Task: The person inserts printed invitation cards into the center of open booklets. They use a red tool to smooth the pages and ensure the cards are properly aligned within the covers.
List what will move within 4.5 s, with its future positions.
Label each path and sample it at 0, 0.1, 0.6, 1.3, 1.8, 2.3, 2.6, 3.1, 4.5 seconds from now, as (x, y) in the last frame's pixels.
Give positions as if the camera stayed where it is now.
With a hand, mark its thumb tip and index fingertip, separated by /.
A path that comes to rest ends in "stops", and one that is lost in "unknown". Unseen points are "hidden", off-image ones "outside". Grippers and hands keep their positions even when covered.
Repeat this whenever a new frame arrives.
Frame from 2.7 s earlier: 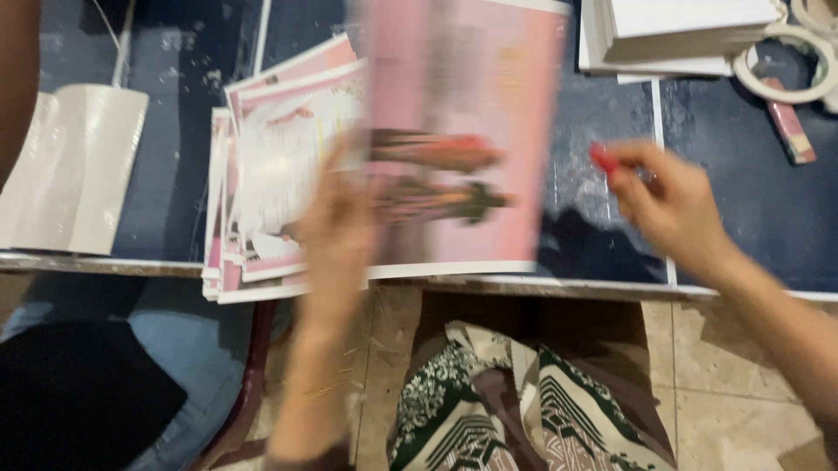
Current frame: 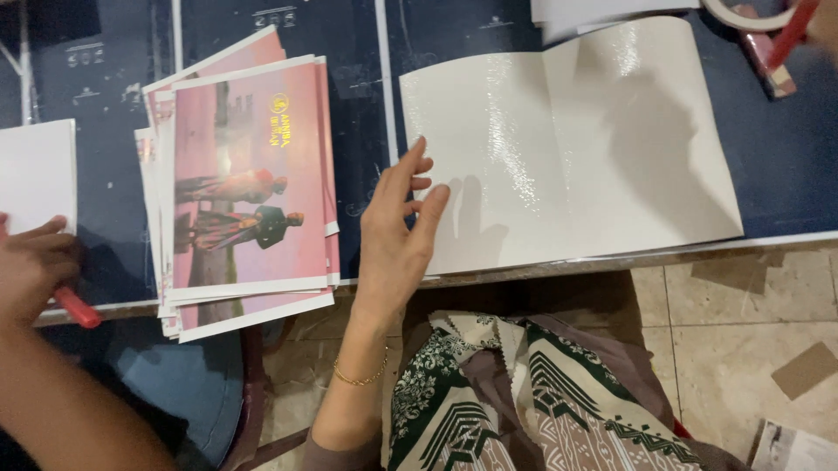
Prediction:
red stick tool: (791, 35) (743, 102) (639, 202) (637, 203) (661, 335) (615, 220) (612, 215) (530, 229) (605, 258)
pink printed invitation cover: (563, 150) (563, 150) (563, 150) (563, 150) (563, 150) (509, 158) (508, 160) (508, 157) (512, 166)
white insert board: (615, 10) (568, 75) (484, 152) (478, 167) (425, 127) (425, 127) (425, 127) (425, 127) hidden
left hand: (447, 190)/(425, 143) (453, 186)/(430, 133) (429, 232)/(413, 185) (443, 247)/(430, 190) (445, 278)/(435, 218) (442, 208)/(431, 161) (460, 245)/(433, 164) (464, 247)/(428, 165) (461, 181)/(426, 138)
right hand: (725, 66)/(777, 14) (666, 98)/(712, 49) (566, 221)/(583, 199) (566, 227)/(568, 181) (628, 313)/(631, 319) (586, 227)/(532, 195) (559, 238)/(523, 197) (487, 219)/(473, 213) (560, 257)/(533, 248)

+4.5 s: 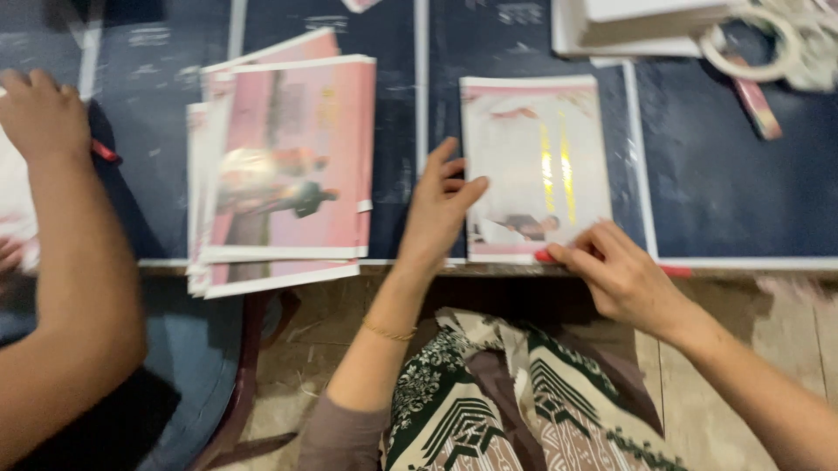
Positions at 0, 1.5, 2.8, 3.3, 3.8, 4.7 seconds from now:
red stick tool: (613, 263) (706, 178) (753, 192) (759, 139) (767, 75) (660, 224)
pink printed invitation cover: (537, 167) (292, 155) stops
pink printed invitation cover: hidden outside (607, 171) (605, 169) (610, 163) (610, 163)
white insert board: hidden outside hidden hidden (619, 56) (516, 167)
left hand: (484, 182)/(454, 142) outside (445, 223)/(453, 229) (444, 229)/(454, 226) (464, 184)/(451, 152) (447, 221)/(445, 174)
right hand: (570, 261)/(546, 250) (655, 155)/(659, 141) (741, 195)/(755, 177) unknown

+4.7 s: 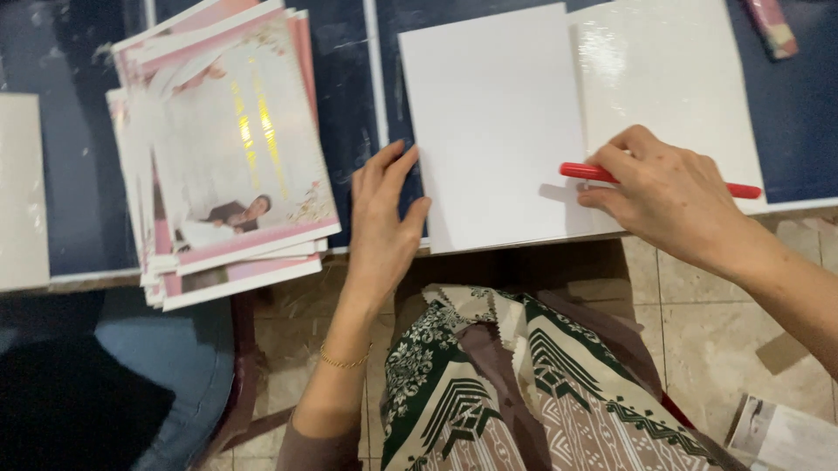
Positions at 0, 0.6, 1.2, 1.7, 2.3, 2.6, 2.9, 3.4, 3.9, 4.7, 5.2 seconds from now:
red stick tool: (660, 181) (665, 188) (662, 216) (628, 185) (572, 179) (511, 14) (585, 186) (617, 25) (609, 211) (687, 126) (686, 126)
pink printed invitation cover: (615, 111) (615, 111) (599, 102) (524, 114) (529, 119) (529, 119) (529, 119) (529, 119) (534, 88) (100, 73) (191, 123)
left hand: (420, 200)/(412, 147) (451, 223)/(440, 160) (469, 202)/(464, 155) (475, 215)/(461, 146) (477, 214)/(440, 132) (477, 217)/(459, 150) (479, 212)/(460, 146) (474, 210)/(461, 150) (464, 149)/(465, 113) (19, 148)/outside (67, 96)/(99, 65)
right hand: (581, 198)/(605, 175) (601, 189)/(589, 172) (641, 220)/(596, 203) (569, 208)/(534, 164) (524, 198)/(496, 172) (458, 13)/(464, 16) (541, 188)/(510, 175) (558, 19)/(559, 18) (570, 207)/(555, 196) (637, 97)/(628, 89) (637, 99)/(627, 90)

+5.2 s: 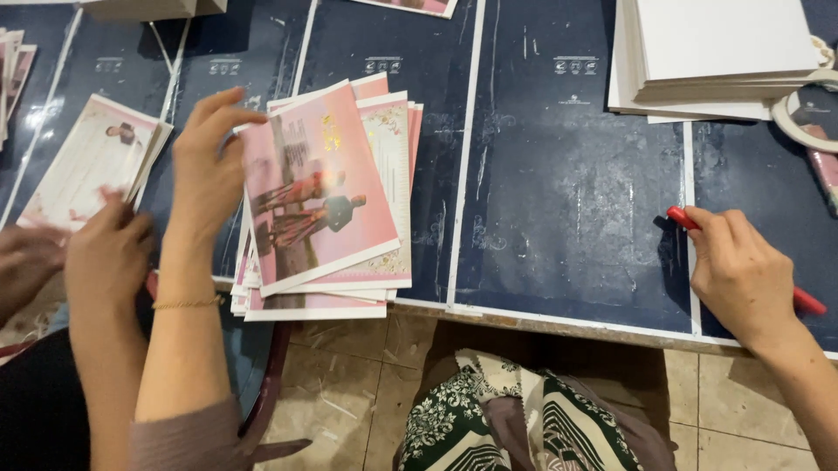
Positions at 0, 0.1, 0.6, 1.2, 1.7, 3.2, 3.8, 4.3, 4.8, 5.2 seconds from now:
red stick tool: (746, 260) (747, 261) (755, 263) (758, 258) (792, 258) (604, 300) outside outside outside (705, 289)
pink printed invitation cover: hidden hidden outside (416, 2) (524, 247) (585, 224) (629, 221) (643, 235) (684, 220) (684, 220)
white insert board: (727, 37) (727, 37) (727, 37) (727, 37) (727, 37) hidden hidden hidden (686, 145) (569, 215)
left hand: (239, 142)/(269, 125) (285, 103)/(315, 92) outside (453, 48)/(460, 41) (642, 340)/(643, 277) (541, 294)/(542, 265) (497, 287)/(494, 256) (489, 285)/(491, 254) (512, 254)/(505, 209) (493, 260)/(490, 213)
right hand: (700, 225)/(691, 216) (702, 227)/(691, 214) (706, 237)/(697, 216) (708, 225)/(703, 210) (768, 224)/(760, 207) (574, 319)/(570, 317) outside unknown

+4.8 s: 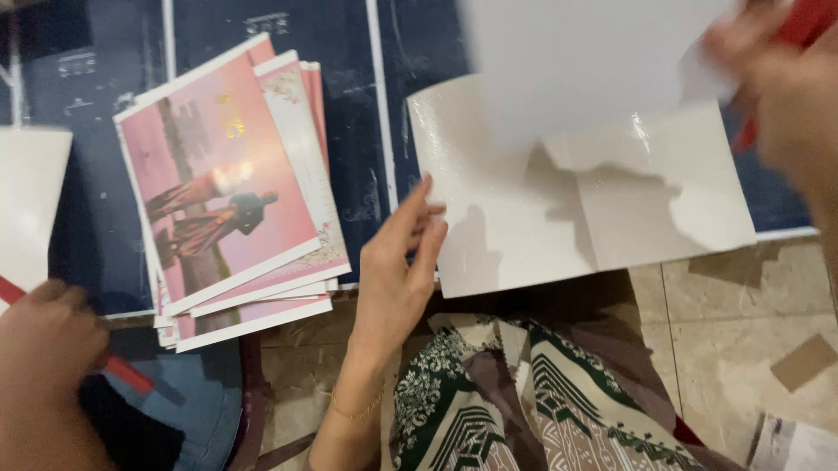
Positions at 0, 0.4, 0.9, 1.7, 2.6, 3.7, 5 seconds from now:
red stick tool: (783, 65) (644, 211) (633, 210) (660, 347) (610, 232) (618, 169) (686, 134)
pink printed invitation cover: (576, 190) (576, 190) (576, 190) (576, 190) (496, 193) (266, 165) (266, 165)
white insert board: (596, 63) (495, 167) (490, 178) (502, 196) (502, 196) hidden hidden
left hand: (441, 224)/(424, 176) (428, 233)/(412, 183) (433, 234)/(426, 185) (461, 275)/(443, 205) (471, 250)/(441, 170) (468, 249)/(457, 188) (291, 69)/(266, 4)
right hand: (710, 66)/(712, 58) (586, 226)/(602, 205) (568, 223)/(588, 204) (630, 326)/(619, 325) (550, 252)/(530, 205) (559, 172)/(540, 164) (649, 122)/(615, 102)

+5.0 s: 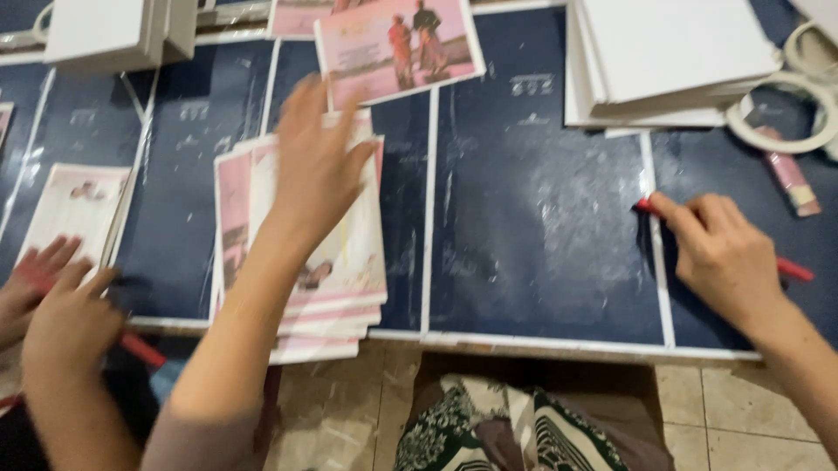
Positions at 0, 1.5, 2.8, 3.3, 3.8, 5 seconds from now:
red stick tool: (723, 239) (623, 355) outside outside (805, 178) (666, 293)
pink printed invitation cover: (399, 50) (565, 262) (595, 214) (605, 244) (590, 252) (590, 252)
white insert board: (678, 46) (678, 46) hidden hidden (637, 139) (513, 243)
left hand: (366, 138)/(357, 90) (542, 99)/(628, 64) (449, 299)/(442, 261) (452, 305)/(453, 269) (454, 276)/(469, 256) (472, 315)/(459, 253)
right hand: (686, 222)/(652, 199) (578, 346)/(555, 320) (797, 297)/(819, 300) unknown

